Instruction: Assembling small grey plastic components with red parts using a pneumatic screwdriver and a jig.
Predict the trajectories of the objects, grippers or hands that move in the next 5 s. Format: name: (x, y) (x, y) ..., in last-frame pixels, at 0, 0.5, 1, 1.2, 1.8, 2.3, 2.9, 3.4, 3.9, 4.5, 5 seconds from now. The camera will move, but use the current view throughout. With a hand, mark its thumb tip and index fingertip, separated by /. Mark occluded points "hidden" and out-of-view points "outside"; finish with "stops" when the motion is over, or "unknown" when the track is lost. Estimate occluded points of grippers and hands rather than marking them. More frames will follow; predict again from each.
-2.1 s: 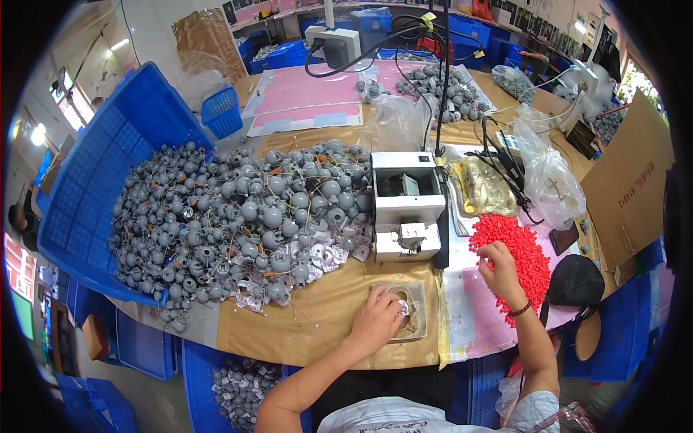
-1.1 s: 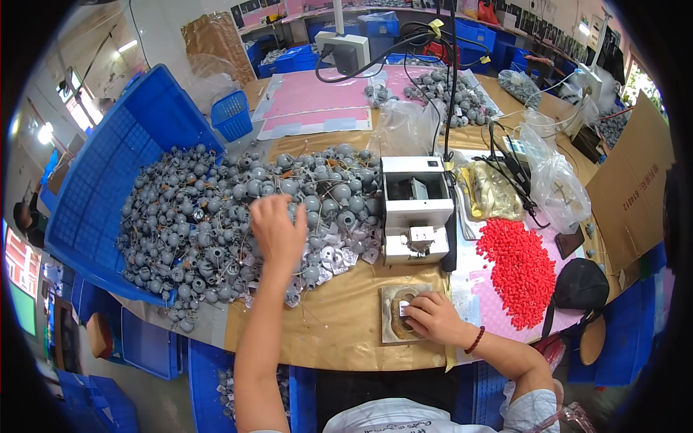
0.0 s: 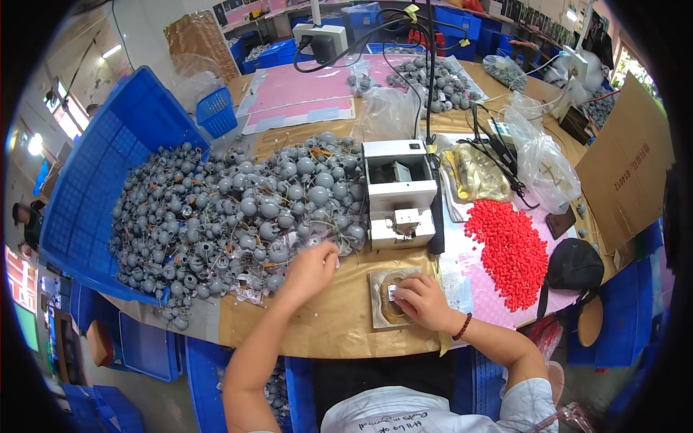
grey plastic balls on cord: (349, 236) (347, 265) (322, 268) (335, 266) (364, 272) (375, 312) (381, 315) (435, 287) (421, 269) (398, 285) (399, 283)
left hand: (331, 254)/(332, 251) (350, 290)/(349, 285) (314, 234)/(312, 234) (327, 246)/(324, 245) (356, 306)/(347, 279) (386, 317)/(381, 301) (387, 319)/(385, 300) (386, 314)/(393, 296) (387, 312)/(392, 296) (389, 313)/(392, 298) (395, 299)/(393, 283)
right hand: (400, 304)/(396, 294) (355, 283)/(349, 269) (341, 281)/(335, 263) (347, 271)/(337, 268) (366, 296)/(366, 302) (407, 296)/(402, 289) (408, 308)/(400, 298) (433, 298)/(420, 283) (419, 279)/(417, 260) (399, 295)/(401, 277) (403, 285)/(406, 264)

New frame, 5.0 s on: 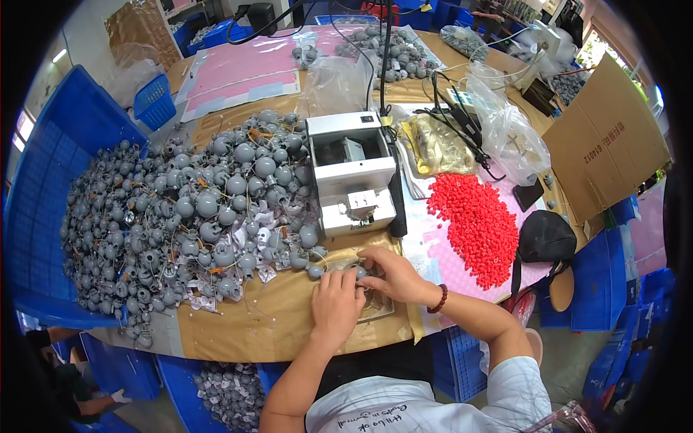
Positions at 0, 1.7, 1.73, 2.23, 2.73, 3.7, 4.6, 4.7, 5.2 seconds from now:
black powered screwdriver: (397, 193) (391, 217) (391, 217) (397, 225) (396, 252) (397, 191) stops
left hand: (358, 291)/(353, 273) (358, 291)/(353, 275) (358, 292)/(353, 275) (357, 290)/(354, 276) (359, 291)/(352, 282) (357, 293)/(354, 277) (267, 368)/(264, 360) (276, 333)/(273, 327) (289, 304)/(291, 292)
right hand: (365, 275)/(366, 251) (350, 256)/(363, 213) (349, 258)/(361, 221) (353, 262)/(371, 202) (349, 283)/(358, 236) (384, 244)/(385, 229) (446, 220)/(445, 214) stops

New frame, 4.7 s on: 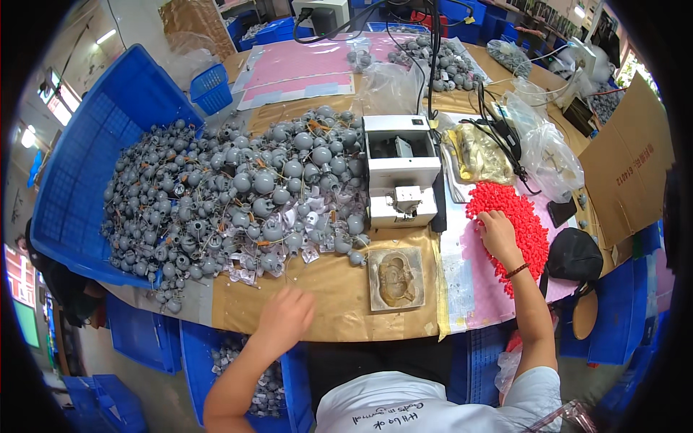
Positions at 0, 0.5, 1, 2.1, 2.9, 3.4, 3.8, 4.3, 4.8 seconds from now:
grey plastic balls on cord: hidden hidden hidden (355, 247) (388, 319) (383, 306) (373, 295) (428, 276) (433, 263)
small white plastic shell: hidden (331, 269) (394, 286) (393, 273) stops
tiny red plastic part: hidden hidden (477, 221) hidden (398, 275) hidden hidden hidden hidden
left hand: (309, 310)/(307, 304) (326, 286)/(330, 275) (389, 299)/(392, 289) (331, 241)/(330, 233) (391, 297)/(399, 299) (388, 318)/(382, 294) (374, 307)/(371, 281) (388, 296)/(392, 276) (387, 295)/(393, 277)
right hand: (482, 227)/(482, 221) (482, 226)/(483, 223) (476, 227)/(479, 222) (401, 285)/(396, 274) (411, 288)/(403, 286) (403, 285)/(393, 275) (407, 292)/(395, 278) (439, 273)/(429, 256) (432, 272)/(430, 258)

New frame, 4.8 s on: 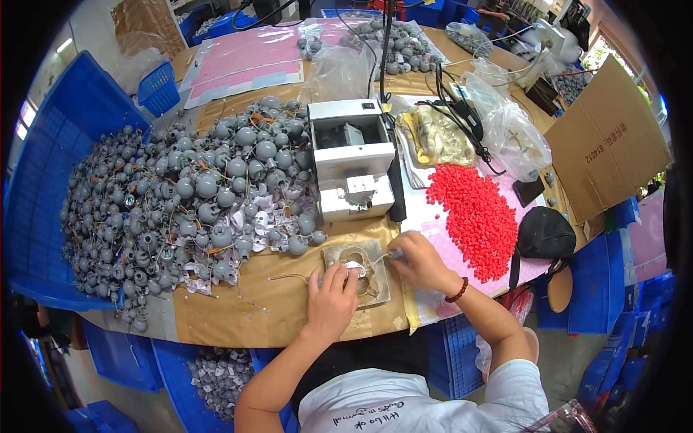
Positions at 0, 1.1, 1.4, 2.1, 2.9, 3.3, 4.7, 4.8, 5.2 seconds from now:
black powered screwdriver: (396, 179) (396, 179) (401, 173) (376, 111) (390, 226) (391, 247) (396, 180) stops
grey plastic balls on cord: (395, 254) (360, 267) (361, 261) (360, 263) hidden hidden (276, 358) hidden hidden
left hand: (350, 292)/(353, 273) (354, 278)/(351, 260) (355, 277)/(353, 259) (356, 278)/(352, 261) (353, 278)/(349, 266) (356, 279)/(350, 266) (279, 356)/(280, 342) (252, 359)/(252, 348) (287, 257)/(280, 246)
right hand: (395, 264)/(391, 250) (368, 246)/(367, 225) (388, 173)/(399, 158) (345, 146)/(356, 110) (348, 260)/(351, 219) (346, 278)/(344, 247) (392, 234)/(391, 230) (418, 225)/(416, 221) (435, 221)/(431, 216)

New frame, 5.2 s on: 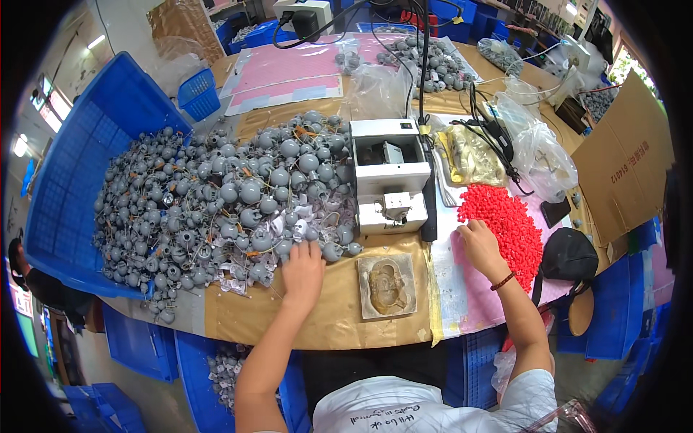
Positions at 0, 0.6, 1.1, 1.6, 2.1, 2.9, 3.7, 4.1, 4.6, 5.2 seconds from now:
grey plastic balls on cord: hidden hidden hidden (287, 228) (294, 246) (324, 320) (311, 297) (303, 289) (315, 296) (317, 319)
small white plastic shell: hidden (371, 303) (387, 281) stops
tiny red plastic part: hidden (449, 228) hidden hidden hidden (384, 284) stops
small grey plastic knob: hidden hidden hidden (317, 253) (305, 273) (312, 295) (314, 276) (314, 266) stops
left hand: (322, 264)/(316, 253) (368, 313)/(370, 296) (367, 280)/(362, 256) (299, 240)/(287, 215) (293, 254)/(294, 240) (326, 329)/(323, 311) (317, 301)/(308, 286) (299, 290)/(297, 281) (320, 305)/(311, 282) (309, 338)/(300, 296)
right hand: (465, 239)/(462, 234) (455, 238)/(450, 232) (399, 280)/(395, 275) (390, 291)/(388, 284) (390, 294)/(387, 285) (386, 284)/(381, 275) (329, 284)/(325, 278) (322, 316)/(312, 306) (330, 260)/(313, 244) (330, 298)/(320, 287)

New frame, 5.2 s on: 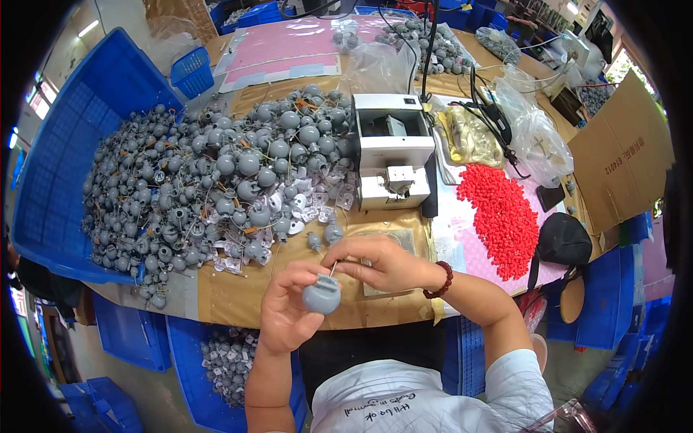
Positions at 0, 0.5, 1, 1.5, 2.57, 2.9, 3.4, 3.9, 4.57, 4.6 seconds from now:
black powered screwdriver: (430, 174) (430, 174) (430, 174) (430, 174) (430, 174) (430, 174) (430, 174) (430, 174) (470, 127) (462, 121)
grey plastic balls on cord: (322, 294) (335, 286) (371, 298) (368, 297) (437, 262) (433, 251) (389, 250) stops
left hand: (315, 314)/(304, 269) (338, 300)/(331, 273) (379, 304)/(372, 288) (375, 301)/(370, 286) (375, 282)/(384, 259) (374, 280)/(384, 260) (376, 278)/(381, 262) (384, 265)/(384, 247) stops
right hand: (335, 271)/(324, 261) (382, 257)/(371, 249) (397, 272)/(388, 260) (398, 274)/(389, 262) (430, 264)/(423, 248) (423, 254)/(425, 243) (392, 262)/(385, 241) (410, 220)/(412, 200) (419, 156)/(442, 111) (412, 148)/(434, 106)

